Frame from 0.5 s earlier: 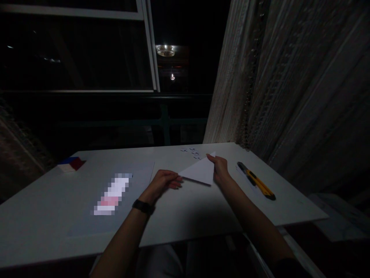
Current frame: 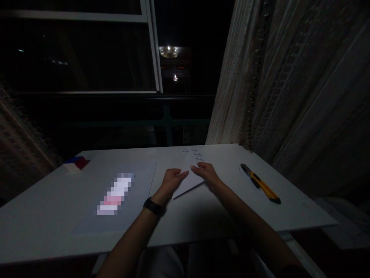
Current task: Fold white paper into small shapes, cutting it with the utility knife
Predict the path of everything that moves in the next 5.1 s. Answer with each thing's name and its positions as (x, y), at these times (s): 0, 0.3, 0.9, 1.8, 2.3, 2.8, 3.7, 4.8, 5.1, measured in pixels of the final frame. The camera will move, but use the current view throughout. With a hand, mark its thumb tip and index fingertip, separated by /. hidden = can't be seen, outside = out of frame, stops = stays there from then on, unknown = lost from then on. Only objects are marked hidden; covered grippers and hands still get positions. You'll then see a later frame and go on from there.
white paper folded into a triangle: (188, 178) (184, 177) (189, 183) (185, 166) stops
left hand: (191, 173)/(187, 178) (182, 165)/(184, 164) (172, 164)/(173, 166) (190, 181)/(180, 165) (184, 171)/(186, 165) (182, 171)/(180, 165) (162, 161)/(168, 160) (179, 173)/(180, 172) (180, 172)/(182, 171)
right hand: (192, 168)/(193, 170) (192, 173)/(195, 178) (196, 178)/(199, 181) (190, 168)/(194, 173) (191, 168)/(193, 171) (197, 163)/(190, 170) (190, 177)/(189, 171) (211, 163)/(210, 154) (194, 171)/(192, 172)

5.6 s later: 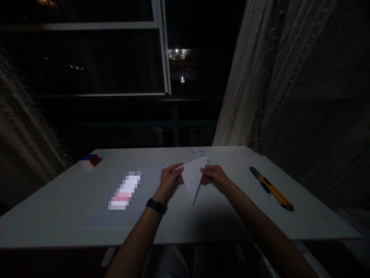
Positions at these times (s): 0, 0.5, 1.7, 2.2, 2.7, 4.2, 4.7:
white paper folded into a triangle: (194, 175) (191, 172) (197, 172) (197, 173) (195, 171) (195, 184) (199, 178)
right hand: (200, 170)/(200, 171) (197, 176)/(192, 172) (203, 166)/(210, 176) (201, 167)/(207, 178) (199, 174)/(195, 168) (198, 177)/(201, 184) (200, 169)/(203, 171)

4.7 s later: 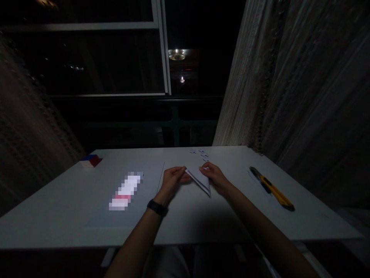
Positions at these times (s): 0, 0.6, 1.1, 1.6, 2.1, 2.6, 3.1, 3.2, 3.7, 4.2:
white paper folded into a triangle: (199, 178) (201, 177) (203, 179) (204, 181) (206, 182) (206, 182) (206, 182) (206, 182) (200, 183) (199, 185)
left hand: (187, 168)/(187, 170) (191, 172)/(190, 171) (193, 174)/(191, 172) (194, 175)/(192, 172) (195, 178)/(194, 176) (196, 178)/(194, 176) (195, 177)/(194, 176) (195, 177)/(194, 175) (189, 171)/(188, 170) (191, 172)/(189, 168)
right hand: (200, 169)/(203, 171) (200, 168)/(200, 168) (200, 170)/(198, 170) (198, 173)/(197, 171) (197, 175)/(197, 173) (197, 175)/(198, 173) (197, 175)/(198, 173) (198, 174)/(199, 172) (196, 173)/(195, 172) (194, 176)/(195, 174)

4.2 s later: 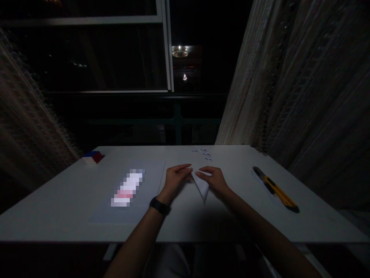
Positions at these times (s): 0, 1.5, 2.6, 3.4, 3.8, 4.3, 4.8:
white paper folded into a triangle: (202, 184) (206, 184) (208, 185) (203, 175) (202, 176) (205, 176) (205, 178)
left hand: (193, 170)/(191, 166) (195, 175)/(193, 171) (196, 175)/(196, 175) (193, 171)/(191, 169) (192, 170)/(190, 169) (195, 172)/(193, 169) (195, 171)/(193, 169)
right hand: (196, 174)/(197, 172) (198, 175)/(200, 174) (200, 178)/(200, 175) (205, 167)/(207, 169) (201, 170)/(201, 171) (203, 172)/(201, 172) (203, 173)/(200, 173)

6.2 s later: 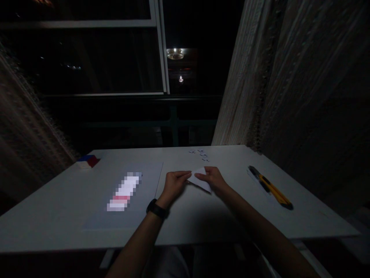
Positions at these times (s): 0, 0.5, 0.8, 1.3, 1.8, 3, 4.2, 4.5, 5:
white paper folded into a triangle: (200, 179) (200, 180) (200, 181) (198, 179) (196, 177) (189, 189) (185, 186) stops
left hand: (191, 175)/(192, 173) (191, 174)/(191, 173) (192, 176)/(193, 175) (189, 175)/(190, 174) (189, 173)/(188, 172) (192, 176)/(188, 183) (188, 173)/(184, 180) stops
right hand: (196, 176)/(196, 174) (199, 169)/(201, 174) (199, 170)/(202, 173) (197, 172)/(203, 179) (198, 172)/(203, 179) (193, 184)/(198, 191) (194, 187)/(200, 192) (195, 182)/(201, 189) (195, 182)/(202, 188)

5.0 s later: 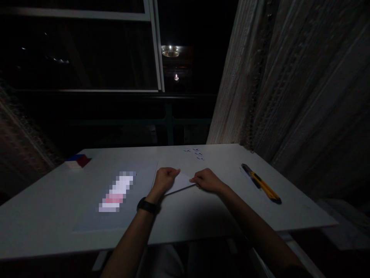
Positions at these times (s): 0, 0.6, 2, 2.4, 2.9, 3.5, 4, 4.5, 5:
white paper folded into a triangle: (180, 183) (180, 182) (182, 183) (179, 181) (183, 181) (191, 194) (192, 188) (200, 182) (198, 183)
left hand: (181, 170)/(177, 177) (180, 169)/(176, 177) (182, 171)/(179, 178) (179, 168)/(176, 175) (182, 168)/(180, 175) (191, 182)/(189, 185) (189, 178)/(189, 182) (192, 181)/(192, 184) (192, 177)/(190, 185)
right hand: (190, 180)/(196, 186) (190, 179)/(197, 185) (189, 179)/(192, 182) (195, 180)/(194, 182) (192, 175)/(193, 176) (191, 181)/(194, 182) (189, 170)/(194, 177) (198, 163)/(205, 169) (194, 165)/(199, 170)

